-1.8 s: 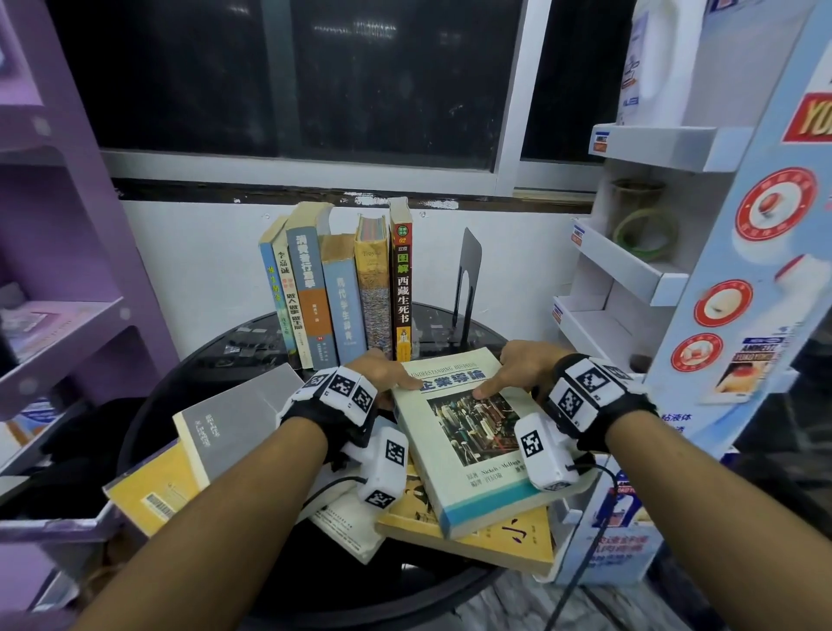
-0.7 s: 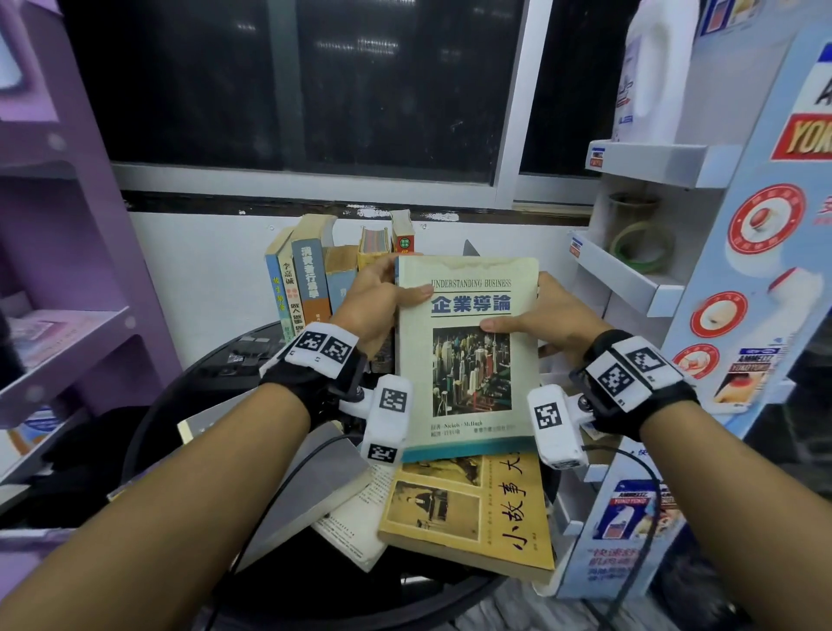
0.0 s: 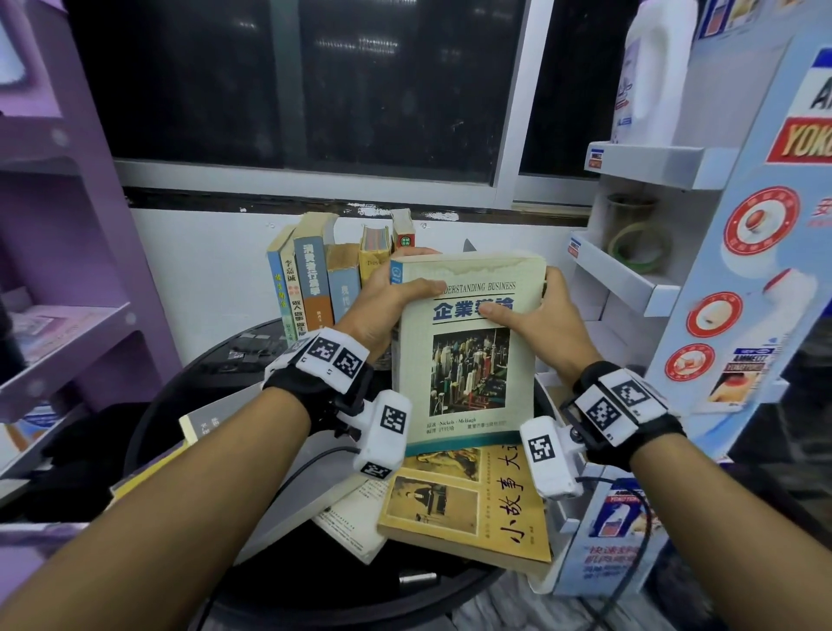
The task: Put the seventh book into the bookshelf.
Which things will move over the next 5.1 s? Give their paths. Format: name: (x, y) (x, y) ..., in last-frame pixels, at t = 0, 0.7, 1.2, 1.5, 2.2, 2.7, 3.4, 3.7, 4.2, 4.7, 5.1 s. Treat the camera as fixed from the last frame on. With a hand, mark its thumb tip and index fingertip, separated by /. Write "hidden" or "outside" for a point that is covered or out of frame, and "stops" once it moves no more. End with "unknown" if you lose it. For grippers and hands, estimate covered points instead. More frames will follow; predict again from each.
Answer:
cream and teal business book: (467, 354) (445, 359) (447, 363) (457, 368) (466, 363) (465, 315) (434, 286) (424, 290) (422, 292) (419, 296) (418, 299)
left hand: (443, 288)/(436, 258) (410, 263)/(436, 257) (428, 250)/(444, 253) (448, 269)/(446, 249) (443, 267)/(425, 247) (398, 233)/(381, 212) (419, 225)/(406, 217) (402, 234)/(399, 219) stops
right hand: (477, 305)/(518, 272) (447, 318)/(472, 258) (407, 317)/(452, 249) (447, 336)/(462, 249) (470, 291)/(472, 270) (478, 253)/(483, 232) (436, 240)/(444, 222) (418, 250)/(427, 231) (411, 296)/(427, 228) (404, 284)/(420, 226) (405, 288)/(421, 224)

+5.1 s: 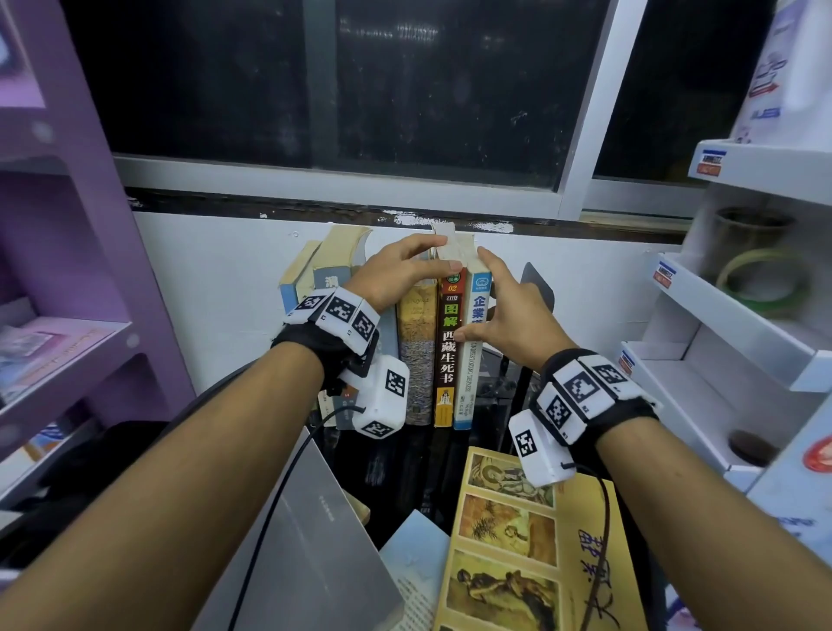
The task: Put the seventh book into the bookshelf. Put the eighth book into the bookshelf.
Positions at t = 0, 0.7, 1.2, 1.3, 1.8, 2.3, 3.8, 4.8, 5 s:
cream and teal business book: (471, 349) (473, 350) (474, 353) (475, 357) (493, 282) stops
gray book: (309, 546) (309, 546) (309, 546) (309, 546) (309, 546) (309, 546) (322, 479) (480, 397) (498, 402)
left hand: (460, 264)/(449, 242) (467, 264)/(458, 243) (449, 271)/(449, 251) (450, 274)/(448, 254) (444, 307)/(443, 288) (400, 378)/(392, 358) (251, 465)/(244, 420) (473, 362)/(481, 330) (512, 372)/(523, 338)
right hand: (454, 333)/(478, 249) (460, 339)/(487, 256) (461, 336)/(481, 264) (464, 337)/(481, 267) (475, 357)/(491, 286) (440, 419)/(463, 353) (296, 482)/(327, 445) (509, 396)/(510, 345) (532, 398)/(535, 352)

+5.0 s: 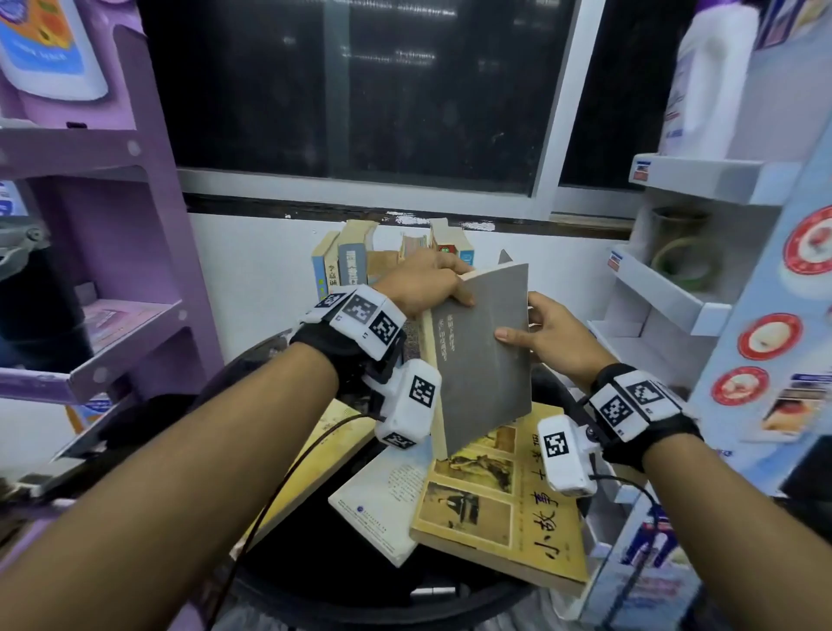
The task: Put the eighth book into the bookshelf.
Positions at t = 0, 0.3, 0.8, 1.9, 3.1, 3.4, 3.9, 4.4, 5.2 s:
gray book: (478, 358) (484, 363) (485, 365) (503, 369) (486, 312) (479, 317) (475, 319) (471, 318) (467, 315)
left hand: (474, 298)/(482, 280) (502, 288)/(492, 291) (491, 279)/(492, 293) (500, 288)/(491, 283) (460, 262)/(448, 229) stops
right hand: (493, 328)/(497, 299) (502, 330)/(525, 292) (487, 358)/(507, 292) (520, 309)/(519, 285) (490, 266)/(492, 251) (476, 272)/(478, 254) (463, 297)/(468, 257) (462, 332)/(463, 278) (462, 333)/(461, 278)

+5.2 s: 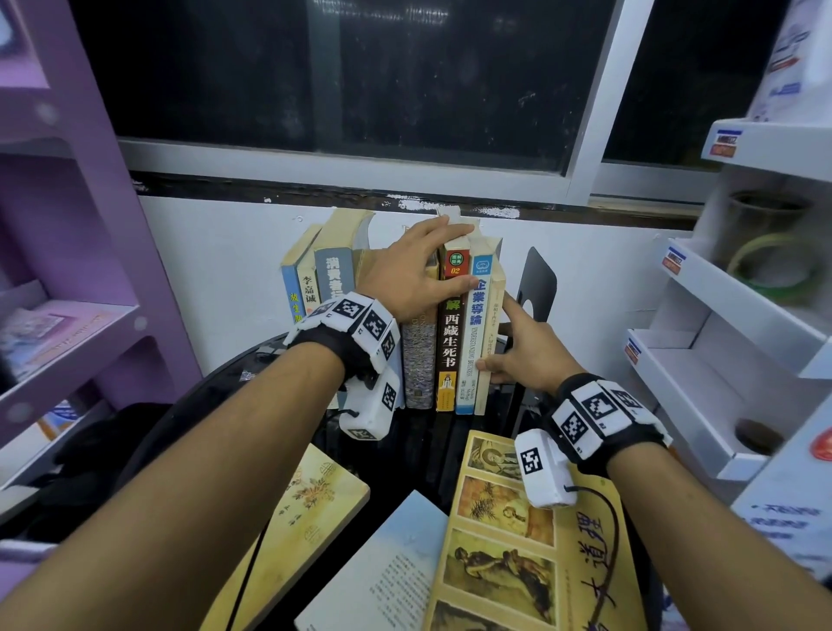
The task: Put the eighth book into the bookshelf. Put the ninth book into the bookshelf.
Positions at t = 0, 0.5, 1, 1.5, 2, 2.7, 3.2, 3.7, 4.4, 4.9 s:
yellow book with four pictures: (533, 544) (533, 544) (533, 544) (533, 544) (520, 540) (524, 517) (546, 418) (546, 397) (552, 389) (548, 418)
left hand: (475, 275)/(467, 223) (476, 277)/(466, 223) (477, 287)/(472, 255) (495, 413)/(477, 375) (521, 491)/(479, 464) (521, 488)/(488, 415) (514, 370)/(495, 298) (526, 350)/(501, 295) (566, 347)/(567, 287) (609, 330)/(603, 310)
right hand: (481, 361)/(482, 289) (480, 359)/(490, 297) (512, 380)/(524, 328) (558, 457)/(572, 418) (575, 508)/(598, 487) (594, 515)/(613, 458) (602, 410)/(675, 329) (600, 382)/(659, 325) (606, 351)/(651, 304) (559, 434)/(588, 310)

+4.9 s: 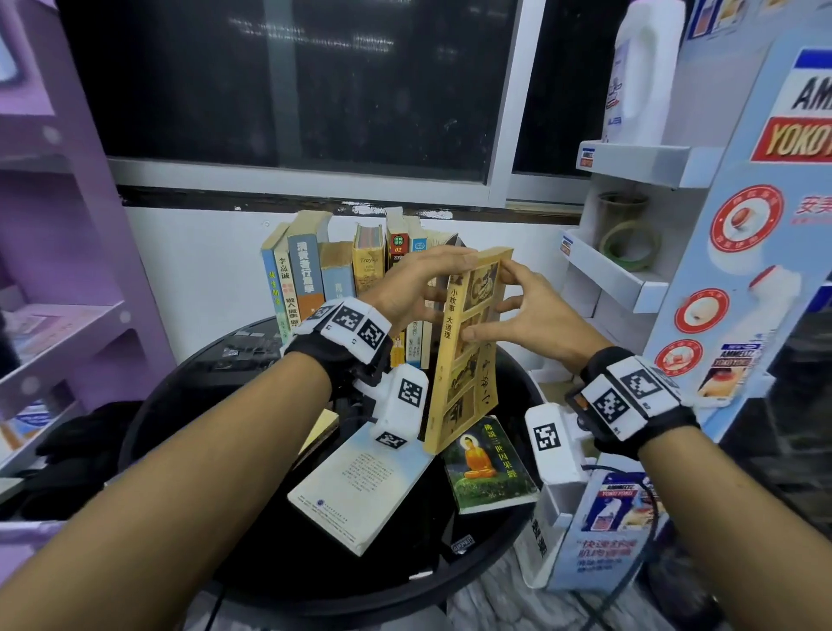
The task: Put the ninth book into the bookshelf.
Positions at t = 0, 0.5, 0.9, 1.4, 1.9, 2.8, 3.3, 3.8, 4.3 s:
yellow book with four pictures: (465, 349) (482, 354) (478, 344) (468, 311) (462, 264) (432, 260) (429, 268) (425, 268) (422, 265)
left hand: (478, 263)/(483, 259) (476, 247)/(482, 256) (425, 229)/(429, 227) (427, 228)/(413, 210) (435, 237)/(406, 212) (429, 248)/(404, 212) stops
right hand: (455, 330)/(477, 262) (469, 302)/(481, 272) (479, 302)/(485, 268) (478, 262)/(477, 246) (474, 243)/(478, 213) (432, 260)/(440, 223) (430, 308)/(439, 255) (431, 311)/(436, 259) (427, 307)/(432, 259)

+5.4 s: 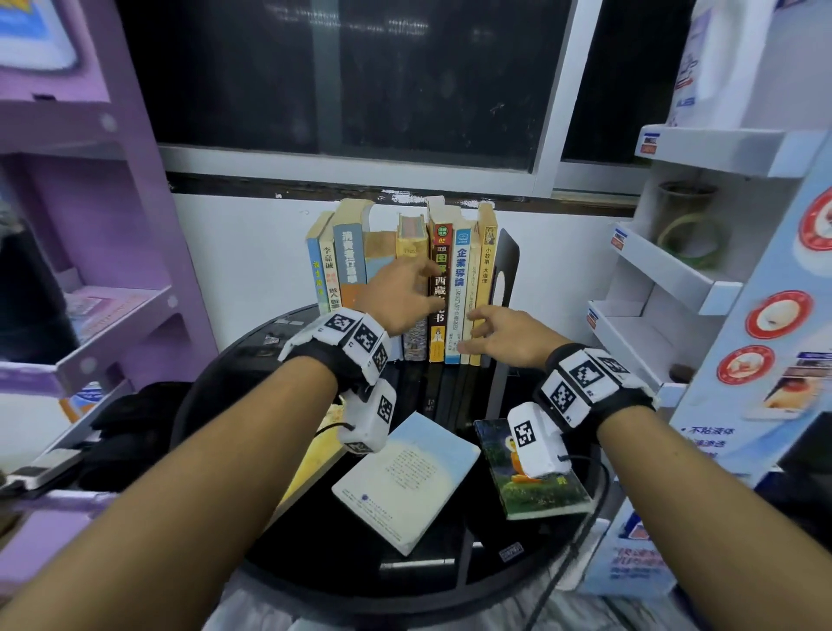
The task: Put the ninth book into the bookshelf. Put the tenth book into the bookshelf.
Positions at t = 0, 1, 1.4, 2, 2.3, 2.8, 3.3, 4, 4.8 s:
thin pale blue and white book: (406, 481) (409, 477) (413, 466) (429, 395) (445, 361) (475, 349) (507, 352) (505, 327) (490, 320)
left hand: (447, 299)/(439, 270) (409, 457)/(416, 410) (412, 446)/(415, 399) (415, 380)/(426, 343) (430, 348)/(433, 316) (470, 329)/(481, 306) (511, 315)/(521, 298) (492, 239)/(487, 204) (485, 246)/(480, 212)
right hand: (454, 346)/(465, 315) (439, 470)/(449, 427) (442, 459)/(445, 417) (446, 374)/(453, 341) (457, 327)/(486, 304) (467, 364)/(465, 300) (519, 321)/(513, 299) (517, 299)/(514, 276) (479, 307)/(485, 267)

